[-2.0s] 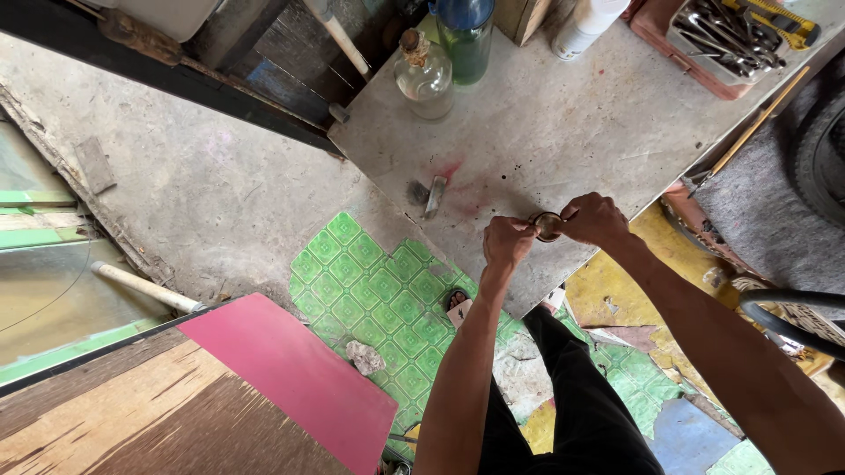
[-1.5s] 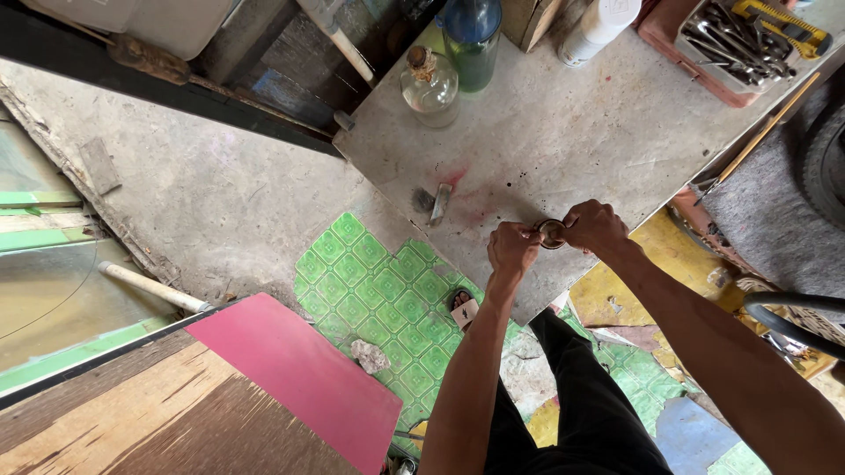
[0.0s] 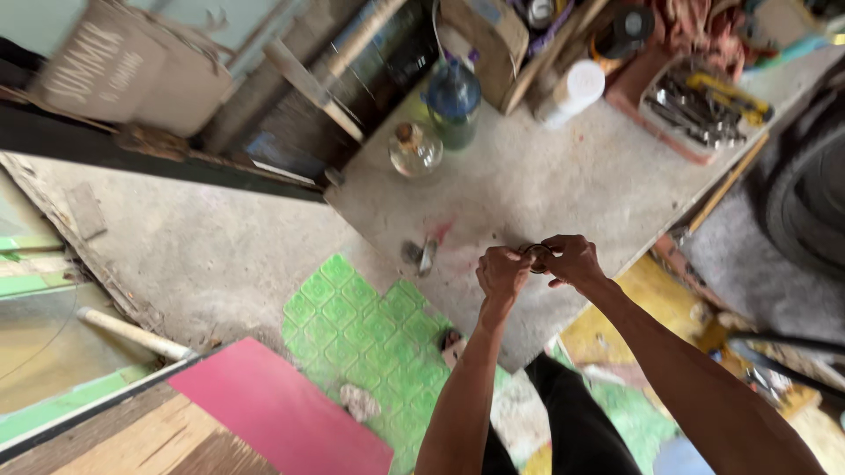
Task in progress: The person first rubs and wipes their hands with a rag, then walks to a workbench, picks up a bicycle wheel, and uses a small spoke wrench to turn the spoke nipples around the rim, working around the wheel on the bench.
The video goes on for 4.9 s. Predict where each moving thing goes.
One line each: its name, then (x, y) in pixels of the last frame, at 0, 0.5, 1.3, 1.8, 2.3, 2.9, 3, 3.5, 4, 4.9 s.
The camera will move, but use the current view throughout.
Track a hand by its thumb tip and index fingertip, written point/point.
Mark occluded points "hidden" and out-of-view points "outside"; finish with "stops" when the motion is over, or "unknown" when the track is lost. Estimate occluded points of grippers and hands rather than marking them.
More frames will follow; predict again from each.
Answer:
small round tin can: (536, 257) (521, 148) (520, 140) stops
left hand: (534, 254)/(522, 259) (505, 238)/(482, 228) (554, 212)/(532, 202) (617, 160)/(599, 152) (665, 116)/(649, 105) (695, 80)/(673, 70) (692, 79)/(671, 71) (704, 85)/(682, 74) (682, 98)/(660, 88) (785, 23)/(755, 12)
right hand: (541, 250)/(543, 244) (530, 146)/(530, 146) (662, 37)/(678, 32) (633, 36)/(631, 23) outside outside outside outside outside outside

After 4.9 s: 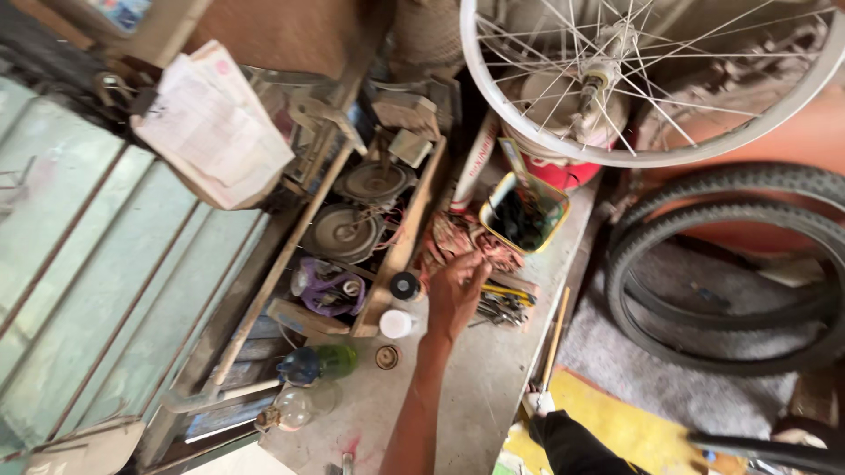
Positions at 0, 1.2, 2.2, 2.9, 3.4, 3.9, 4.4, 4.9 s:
white-rimmed bicycle wheel: (614, 63) (719, 307) (669, 304) stops
rusty chrome bicycle wheel: outside outside outside outside (516, 331) outside outside (404, 474)
left hand: (488, 264)/(479, 253) (534, 260)/(526, 247) (467, 196)/(433, 173) (427, 196)/(397, 164) (441, 337)/(394, 254) outside/(398, 442) outside/(398, 454) outside/(392, 443)
right hand: (716, 153)/(728, 147) (736, 259)/(742, 229) outside outside (509, 207)/(508, 200) outside/(426, 472) (413, 461)/(412, 452) outside

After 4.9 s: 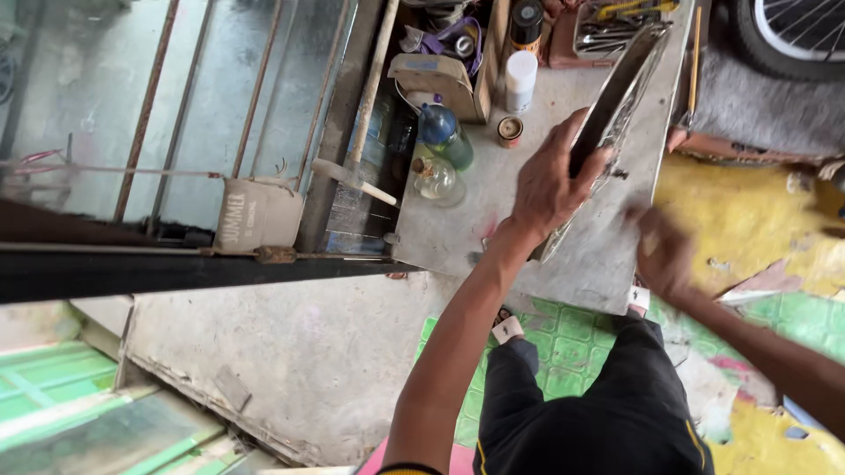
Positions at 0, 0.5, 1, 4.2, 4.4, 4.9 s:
rusty chrome bicycle wheel: (601, 145) (606, 144) (604, 149) hidden hidden (574, 191)
small folded gray strip (sandpaper): hidden hidden hidden (472, 302) (457, 290) (483, 196)
left hand: (606, 156)/(585, 111) (609, 153)/(593, 106) (605, 153)/(587, 112) (477, 309)/(474, 309) (463, 300)/(463, 300) (488, 215)/(488, 216)
right hand: (634, 220)/(624, 209) (487, 271)/(484, 252) (505, 287)/(506, 269) unknown

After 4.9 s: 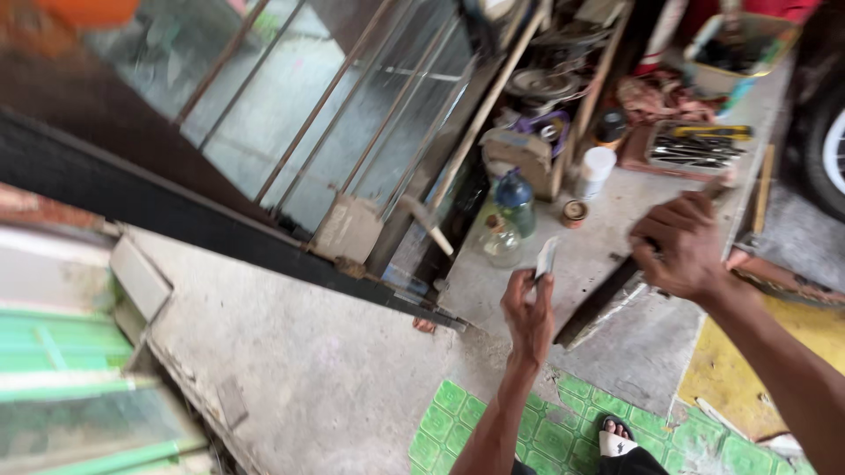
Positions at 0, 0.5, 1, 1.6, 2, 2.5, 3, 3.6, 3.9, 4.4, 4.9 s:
rusty chrome bicycle wheel: (634, 274) (627, 271) (638, 266) (647, 261) (646, 258) (640, 256) (632, 256) (678, 249) (668, 250) (677, 241) (685, 245)
small folded gray strip (sandpaper): (544, 259) (620, 205) (727, 277) (675, 257) (659, 230) (647, 228) (666, 229) (694, 231) (710, 232) (672, 251) (665, 248)
left hand: (546, 277)/(545, 279) (608, 228)/(606, 220) (647, 248)/(632, 221) (660, 223)/(643, 206) (664, 212)/(645, 204) (665, 206)/(643, 201) (678, 213)/(657, 193) (722, 215)/(705, 188) (736, 213)/(715, 184) stops
right hand: (639, 241)/(639, 239) (617, 217)/(635, 198) (719, 264)/(715, 260) (674, 255)/(667, 259) (655, 226)/(655, 218) (642, 223)/(654, 211) (662, 218)/(657, 212) (732, 262)/(736, 250) (713, 246)/(710, 235) (693, 262)/(676, 250) (694, 260)/(674, 245)

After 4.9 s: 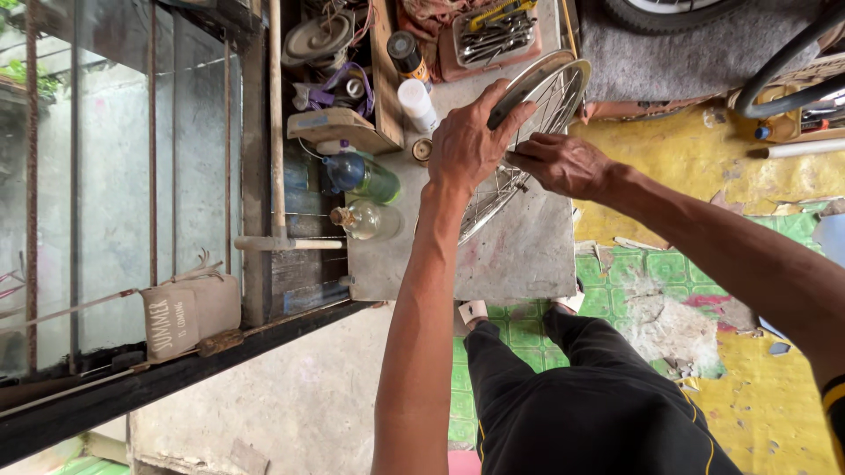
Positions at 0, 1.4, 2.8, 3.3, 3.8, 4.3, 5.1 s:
rusty chrome bicycle wheel: (512, 158) (507, 162) (495, 170) (493, 169) (492, 166) (499, 165) (506, 157)
small folded gray strip (sandpaper): (510, 158) hidden (491, 132) (491, 158) (499, 168) hidden hidden
left hand: (531, 107)/(509, 83) (514, 116)/(488, 93) (470, 126)/(467, 114) (466, 124)/(463, 114) (472, 116)/(469, 107) (487, 108)/(485, 101) (490, 106)/(487, 100)
right hand: (537, 156)/(514, 152) (525, 147)/(506, 140) (488, 147)/(488, 126) (489, 161)/(486, 150) (500, 165)/(495, 155) (511, 159)/(505, 153) (496, 173)/(490, 162)

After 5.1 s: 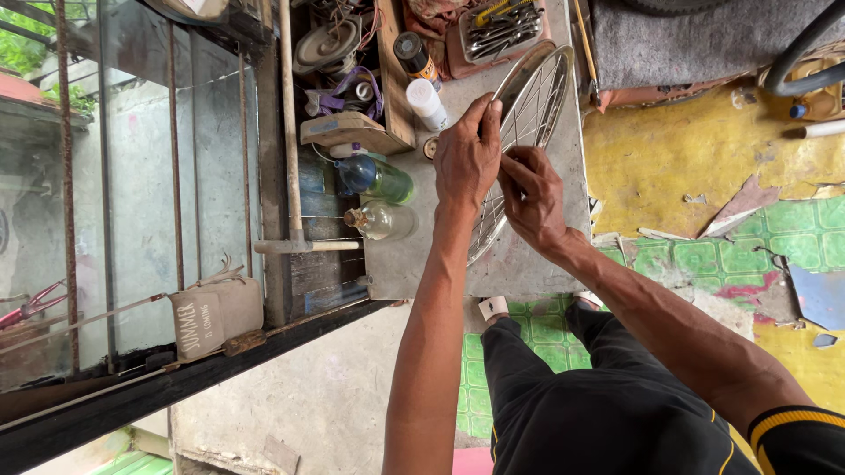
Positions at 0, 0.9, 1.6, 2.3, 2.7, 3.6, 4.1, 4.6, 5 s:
small folded gray strip (sandpaper): hidden (513, 160) (520, 156) (526, 153) (529, 153) (536, 152) (561, 128) (535, 147) (522, 165)
left hand: (495, 103)/(493, 96) (490, 92)/(489, 87) (510, 97)/(510, 93) (513, 104)/(513, 102) (525, 98)/(524, 98) (530, 97)/(528, 100) (530, 96)/(528, 99) (530, 95)/(526, 102) (515, 103)/(514, 112)
right hand: (506, 169)/(499, 158) (507, 162)/(506, 152) (533, 114)/(531, 113) (533, 152)/(530, 152) (553, 127)/(534, 119) (561, 145)/(534, 143) (566, 143)/(557, 127) (536, 146)/(534, 134) (530, 162)/(524, 157)

